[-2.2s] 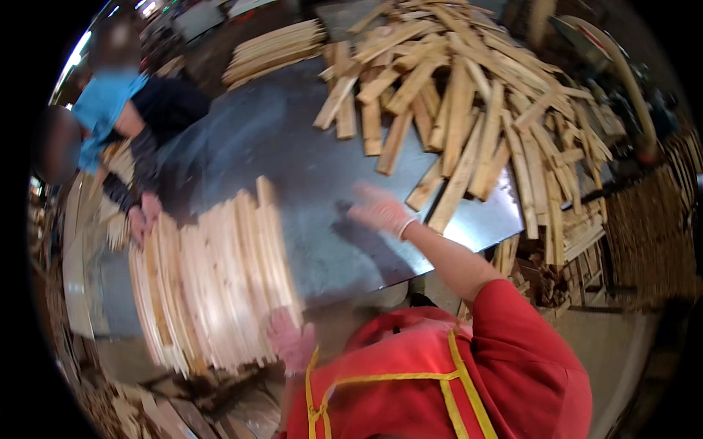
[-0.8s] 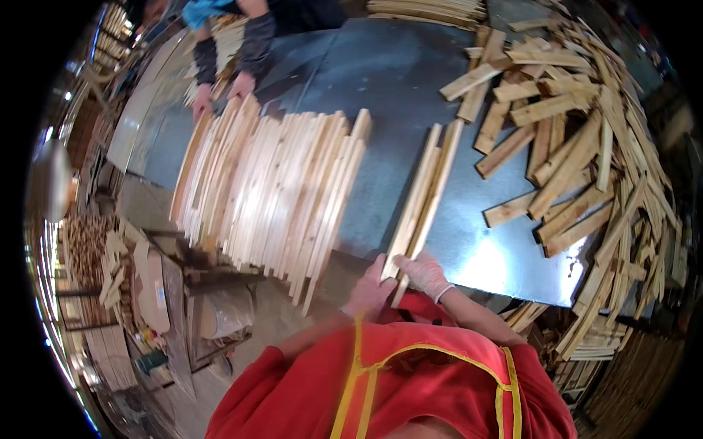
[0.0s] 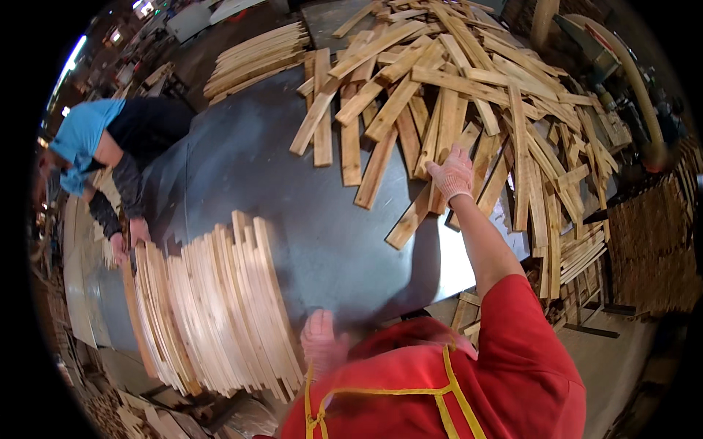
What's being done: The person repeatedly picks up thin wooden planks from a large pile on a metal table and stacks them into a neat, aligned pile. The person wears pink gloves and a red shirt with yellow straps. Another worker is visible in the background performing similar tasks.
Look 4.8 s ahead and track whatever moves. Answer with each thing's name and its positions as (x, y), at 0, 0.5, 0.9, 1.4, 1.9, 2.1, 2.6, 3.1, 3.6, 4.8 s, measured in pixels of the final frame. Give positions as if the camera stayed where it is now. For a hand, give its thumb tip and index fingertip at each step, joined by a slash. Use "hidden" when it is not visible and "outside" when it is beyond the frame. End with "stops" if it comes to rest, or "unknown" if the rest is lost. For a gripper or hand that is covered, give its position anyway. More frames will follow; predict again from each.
wooden plank: (445, 137) (415, 159) (358, 231) (275, 315) (275, 315) (275, 315) hidden hidden hidden hidden
wooden plank: hidden (477, 132) (464, 162) (305, 301) (292, 302) (292, 302) (292, 302) hidden hidden hidden
rough-edged wooden plank: hidden hidden hidden (243, 321) (243, 321) (255, 323) (227, 309) (227, 328) (252, 354) (241, 326)
wooden plank: hidden hidden hidden hidden (225, 291) (225, 291) (273, 215) (278, 302) (300, 279) (300, 279)
wooden plank: hidden hidden hidden hidden hidden hidden hidden hidden (384, 226) (319, 271)
left hand: (344, 337)/(327, 312) (396, 276)/(368, 243) (358, 315)/(341, 290) (300, 381)/(277, 376) (271, 392)/(276, 389) (283, 390)/(290, 389) (260, 382)/(241, 364) (271, 372)/(275, 363) (255, 361)/(237, 341) (247, 336)/(255, 328)
right hand: (432, 164)/(454, 143) (453, 167)/(462, 168) (468, 151)/(454, 153) (315, 315)/(310, 302) (368, 256)/(371, 240) (389, 194)/(392, 174) (374, 166)/(359, 149) (304, 323)/(314, 310) (327, 348)/(318, 339) (317, 252)/(321, 248)

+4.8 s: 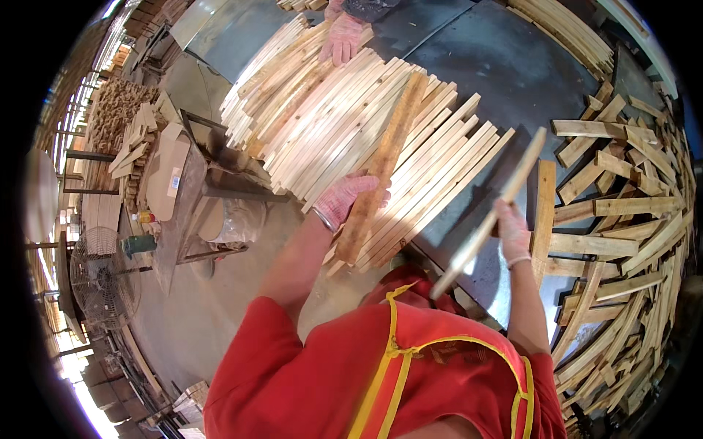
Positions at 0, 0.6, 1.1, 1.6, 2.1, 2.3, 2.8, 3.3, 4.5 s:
rough-edged wooden plank: (382, 165) (354, 154) stops
wooden plank: (489, 214) (461, 190) (461, 190) (461, 190) hidden hidden hidden hidden hidden
pair of wooden planks: (543, 219) (541, 212) (595, 277) (601, 281) (472, 206) (471, 206) (465, 207) (465, 207) hidden
wooden plank: (588, 245) (588, 245) (588, 245) (581, 251) (459, 199) (462, 191) (462, 191) hidden hidden
pair of wooden planks: hidden hidden hidden hidden (625, 227) (625, 227) (625, 223) (568, 236) (483, 202)
left hand: (376, 178)/(383, 178) (326, 169)/(315, 150) (468, 261)/(484, 231) (504, 272)/(511, 254) (412, 297)/(418, 263) (418, 291)/(430, 259) (459, 303)/(476, 275) (507, 284)/(520, 245) (439, 268)/(454, 241)
right hand: (499, 200)/(496, 199) (525, 268)/(552, 257) (564, 321)/(588, 318) (601, 283)/(598, 269) (441, 246)/(455, 241) (462, 232)/(464, 224) (596, 220)/(618, 230) (593, 260)/(611, 253) (591, 249)/(601, 245)

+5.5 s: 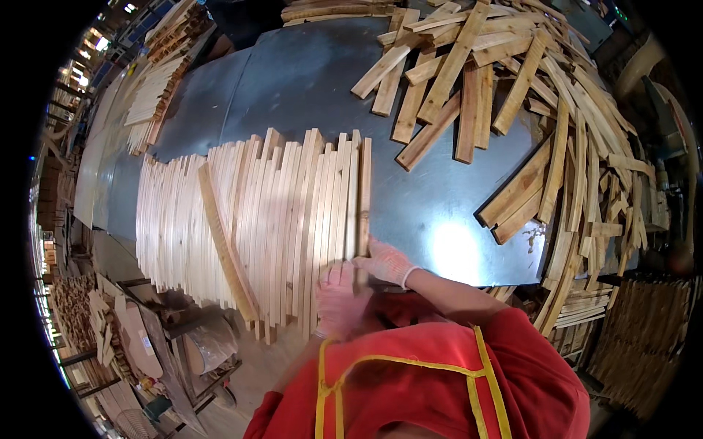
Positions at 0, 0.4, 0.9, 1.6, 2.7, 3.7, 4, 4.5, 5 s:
reddish wooden plank: (428, 132) (428, 132) (441, 139) (353, 226) hidden hidden hidden hidden hidden
bunch of wooden planks: (475, 110) (478, 98) (493, 121) (428, 230) (358, 199) (351, 231) (351, 231) (351, 231) hidden
rough-edged wooden plank: (516, 187) (516, 187) (516, 187) (516, 187) (512, 207) (341, 217) (294, 245) stops
wooden plank: hidden hidden hidden hidden hidden (507, 103) (498, 81) (428, 212) (384, 228)
wooden plank: hidden hidden hidden hidden hidden (552, 224) (543, 219) (543, 219) (460, 184)
left hand: (367, 289)/(350, 264) (386, 261)/(381, 228) (410, 196)/(405, 169) (404, 321)/(404, 298) (372, 266)/(349, 238) (307, 282)/(304, 274) (339, 280)/(323, 253) (426, 262)/(419, 242) (379, 298)/(364, 271)
right hand: (359, 259)/(373, 245) (450, 134)/(471, 112) (482, 175)/(499, 148) (424, 279)/(426, 251) (507, 213)/(521, 189) (478, 208)/(485, 187) (494, 147)/(515, 128) (458, 242)/(459, 217) (468, 233)/(479, 208)

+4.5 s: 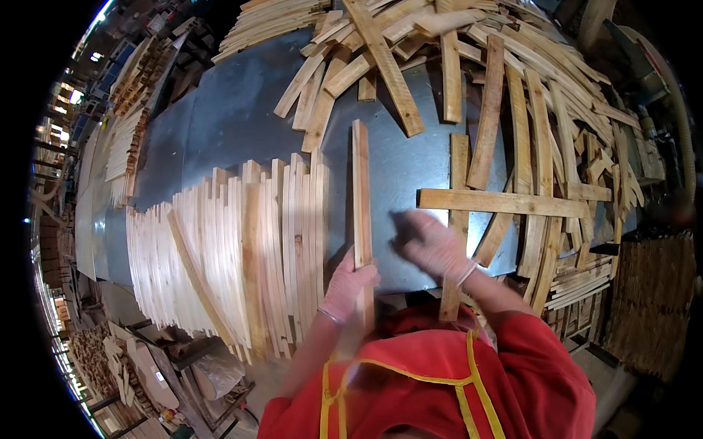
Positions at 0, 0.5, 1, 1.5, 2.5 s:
wooden plank: (361, 219) (330, 239) (325, 225) hidden hidden
wooden plank: (500, 203) (402, 182) (342, 223) stops
reddish wooden plank: (487, 112) (487, 112) (496, 88) (365, 43) (360, 249)
wooden plank: (384, 66) (384, 66) (384, 66) (378, 35) (298, 244)
left hand: (373, 269)/(369, 248) (341, 308)/(320, 283) (344, 298)/(331, 272) (339, 302)/(331, 278) (330, 309)/(313, 279)
right hand: (405, 244)/(405, 216) (416, 232)/(430, 203) (467, 131)/(486, 123) (403, 99)/(411, 66) (357, 299)/(366, 275)

